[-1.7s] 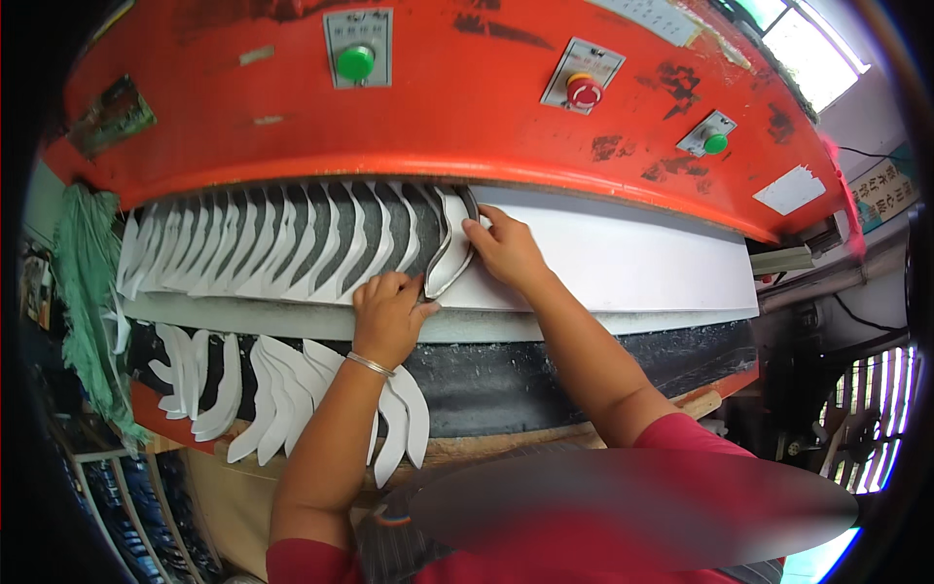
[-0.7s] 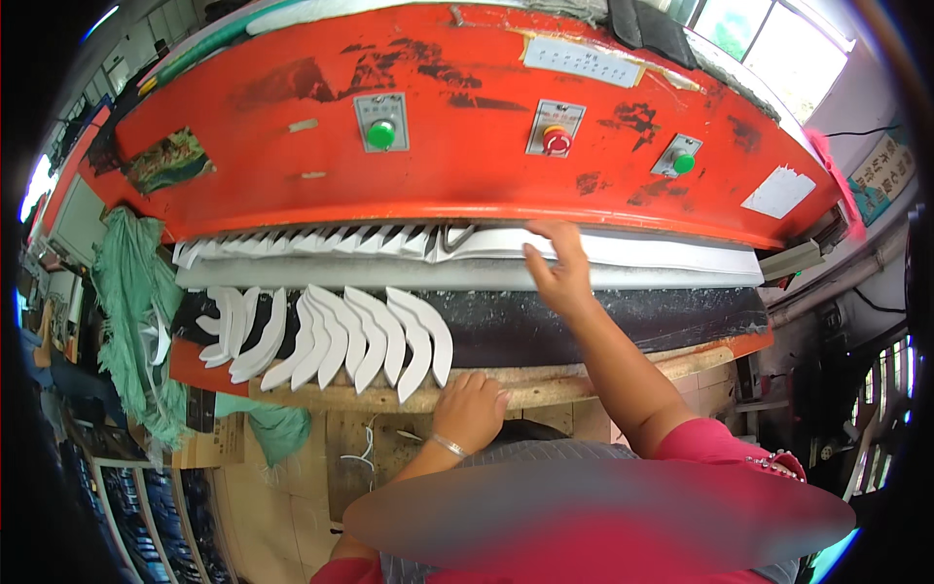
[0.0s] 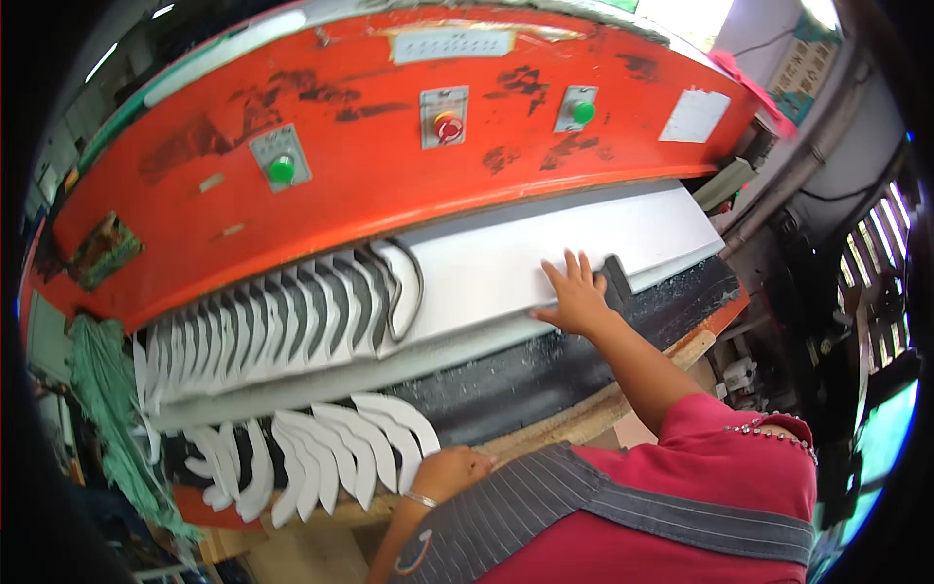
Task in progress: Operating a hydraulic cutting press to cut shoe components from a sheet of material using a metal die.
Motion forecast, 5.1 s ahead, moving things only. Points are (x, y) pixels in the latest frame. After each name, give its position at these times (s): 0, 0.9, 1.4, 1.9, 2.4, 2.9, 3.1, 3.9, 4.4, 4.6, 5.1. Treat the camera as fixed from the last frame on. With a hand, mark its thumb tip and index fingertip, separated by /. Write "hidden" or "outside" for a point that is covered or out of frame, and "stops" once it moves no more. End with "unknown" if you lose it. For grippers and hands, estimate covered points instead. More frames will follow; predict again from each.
curved metal cutting die: (400, 289) (400, 289) (390, 290) (552, 414) (575, 393) (573, 354) (548, 348) (424, 277) (428, 279) (422, 284) (422, 284)
dark flat pad: (616, 283) outside stops
stack of curved white cut pieces: hidden hidden hidden hidden (515, 364) (477, 361) (439, 351) (450, 429) stops
left hand: (495, 462)/(483, 469) (484, 459)/(476, 454) (504, 450)/(494, 443) (572, 426)/(525, 391) (596, 402)/(557, 375) (515, 393)/(498, 376) (442, 417)/(446, 413) (436, 346)/(415, 323) (432, 340)/(410, 323) (418, 329)/(392, 304) (370, 252)/(361, 280)
right hand: (531, 316)/(542, 266) (445, 123)/(421, 41) (407, 300)/(389, 294) (589, 412)/(540, 408) (569, 383)/(549, 360) (571, 333)/(538, 322) (561, 347)/(517, 316) (446, 318)/(447, 291) (447, 313)/(446, 286) (461, 280)/(462, 242) (575, 150)/(597, 118)

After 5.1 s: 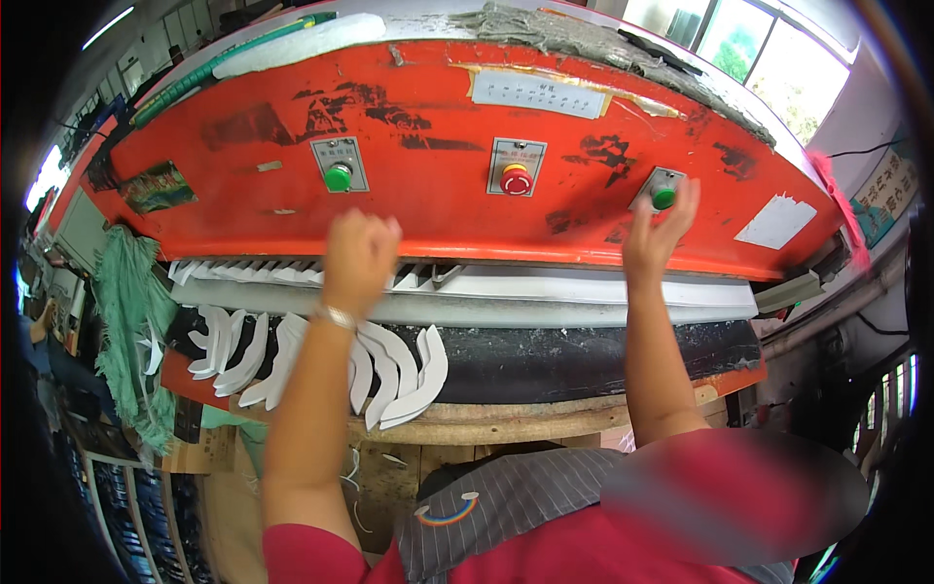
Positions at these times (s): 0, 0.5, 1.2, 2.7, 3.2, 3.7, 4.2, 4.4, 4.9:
curved metal cutting die: (447, 274) (447, 274) (458, 296) (463, 297) (463, 297) (455, 353) (465, 489) (464, 485) (524, 396)
left hand: (404, 239)/(388, 260) (482, 423)/(474, 413) (454, 358)/(431, 316) (465, 397)/(457, 398) (489, 441)/(475, 432) (478, 481)/(457, 439) (483, 503)/(446, 461) (480, 501)/(449, 459) (399, 480)/(389, 477)
right hand: (639, 208)/(675, 186) (493, 433)/(486, 408) (476, 297)/(482, 283) (635, 173)/(676, 149) (439, 315)/(412, 289) (483, 383)/(456, 351) (487, 498)/(469, 452) (482, 471)/(475, 437) (533, 399)/(527, 367)

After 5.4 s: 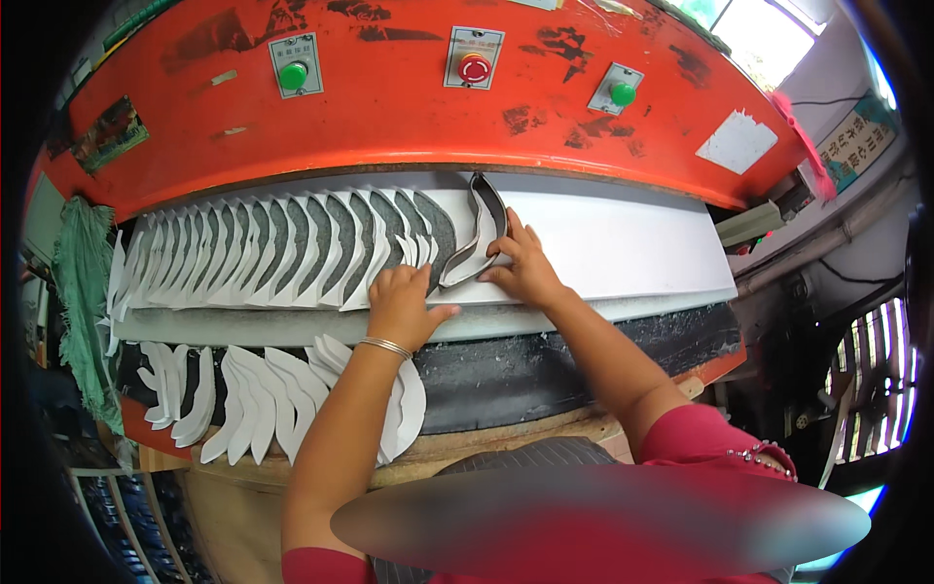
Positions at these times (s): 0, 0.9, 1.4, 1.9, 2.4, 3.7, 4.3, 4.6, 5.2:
curved metal cutting die: (479, 234) (458, 244) (458, 244) (458, 244) (466, 224) (497, 186) (497, 186) (477, 196) (488, 197)
left hand: (452, 310)/(436, 274) (381, 234)/(369, 213) (381, 300)/(383, 311) (507, 419)/(496, 409) (449, 308)/(436, 290) (291, 91)/(289, 111) (527, 396)/(507, 380) (530, 394)/(502, 388) (525, 326)/(494, 265)
right hand: (484, 272)/(492, 252) (548, 167)/(567, 137) (547, 229)/(547, 197) (520, 430)/(508, 403) (475, 258)/(489, 249) (600, 93)/(613, 96) (519, 179)/(525, 180) (485, 243)/(476, 227) (524, 230)/(495, 213)

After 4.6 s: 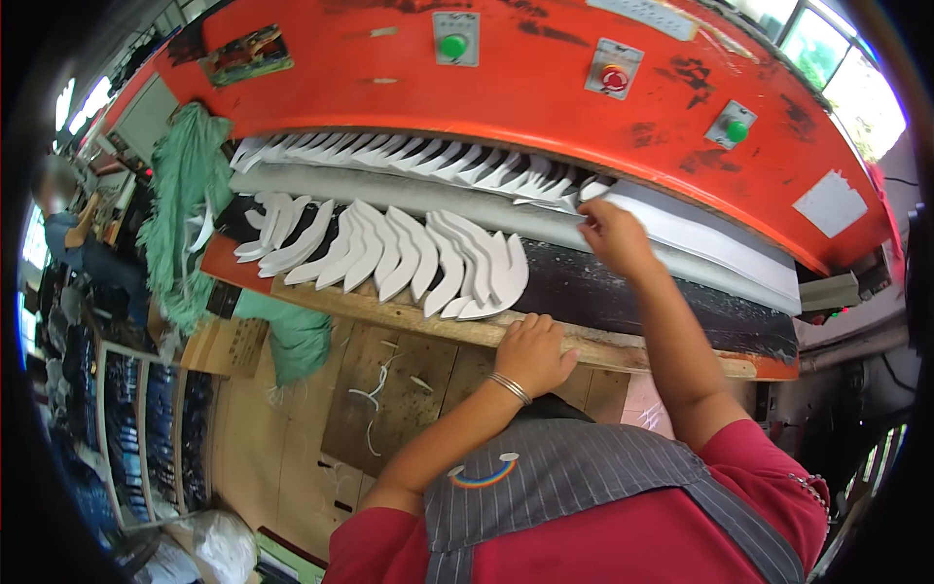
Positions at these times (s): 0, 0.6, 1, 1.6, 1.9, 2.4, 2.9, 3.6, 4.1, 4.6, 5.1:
curved metal cutting die: (591, 191) (600, 194) (603, 278) (703, 314) (731, 276) (632, 181) (627, 180) (652, 172) (652, 172) (652, 172) (634, 184)
stack of curved white cut pieces: hidden hidden hidden hidden (626, 250) (553, 260) stops
left hand: (572, 354)/(555, 340) (589, 298)/(584, 246) (613, 281)/(600, 259) (692, 325)/(701, 279) (618, 272)/(613, 265) (601, 253)/(594, 220) (608, 239)/(595, 215) (469, 74)/(428, 43) unknown
right hand: (586, 228)/(584, 213) (620, 230)/(603, 208) (622, 312)/(600, 273) (690, 312)/(689, 275) (719, 281)/(714, 246) (635, 225)/(633, 210) (628, 220)/(636, 196) (719, 109)/(728, 115) (662, 377)/(658, 340) (644, 374)/(646, 346) (633, 186)/(640, 176)

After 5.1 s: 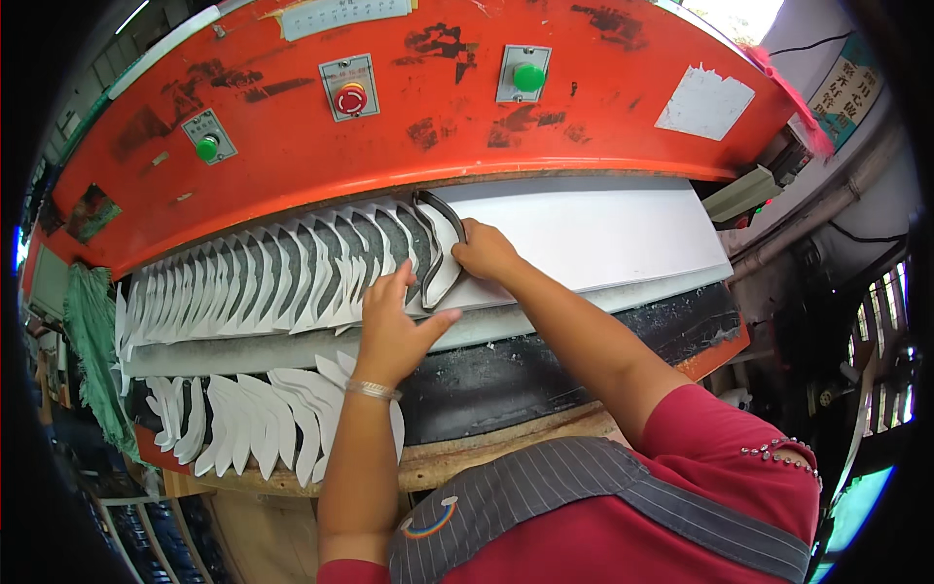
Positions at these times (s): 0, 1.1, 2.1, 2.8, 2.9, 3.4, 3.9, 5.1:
curved metal cutting die: (441, 248) (466, 236) (458, 241) (502, 323) (504, 343) (532, 340) (655, 250) (493, 215)
stack of curved white cut pieces: hidden hidden hidden hidden hidden hidden (521, 290) (459, 366)
left hand: (447, 307)/(411, 266) (258, 199)/(212, 193) (503, 434)/(485, 429) (514, 371)/(457, 271) (531, 393)/(486, 292) (564, 365)/(510, 305) (514, 325)/(496, 323) (496, 289)/(476, 272)
right hand: (457, 244)/(468, 229) (523, 105)/(546, 106) (485, 232)/(480, 214) (558, 337)/(504, 314) (571, 367)/(517, 354) (561, 352)/(537, 321) (633, 265)/(617, 241) (516, 257)/(512, 232)

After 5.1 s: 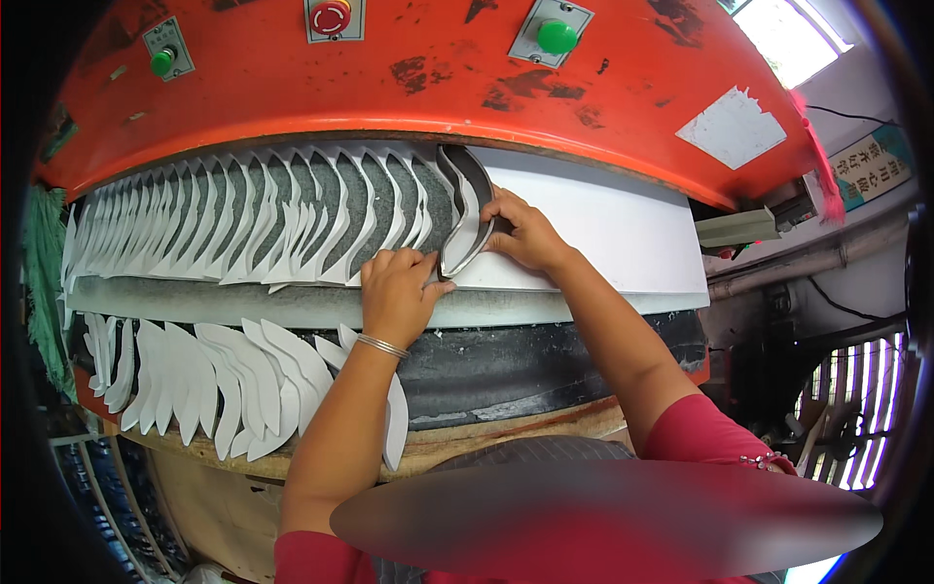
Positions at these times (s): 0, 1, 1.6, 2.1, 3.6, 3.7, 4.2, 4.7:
curved metal cutting die: (466, 212) (473, 232) stops
left hand: (450, 286)/(433, 259) (148, 188)/(128, 159) (489, 408)/(477, 391) (500, 423)/(487, 397) (111, 184)/(80, 174) (117, 189)/(93, 166) (488, 418)/(470, 404) (479, 440)/(459, 426)
right hand: (482, 249)/(485, 220) (539, 93)/(567, 91) (497, 409)/(488, 385) (487, 254)/(499, 233) (506, 70)/(539, 74) (523, 72)/(555, 80) (493, 151)/(518, 150) (505, 240)/(484, 213)

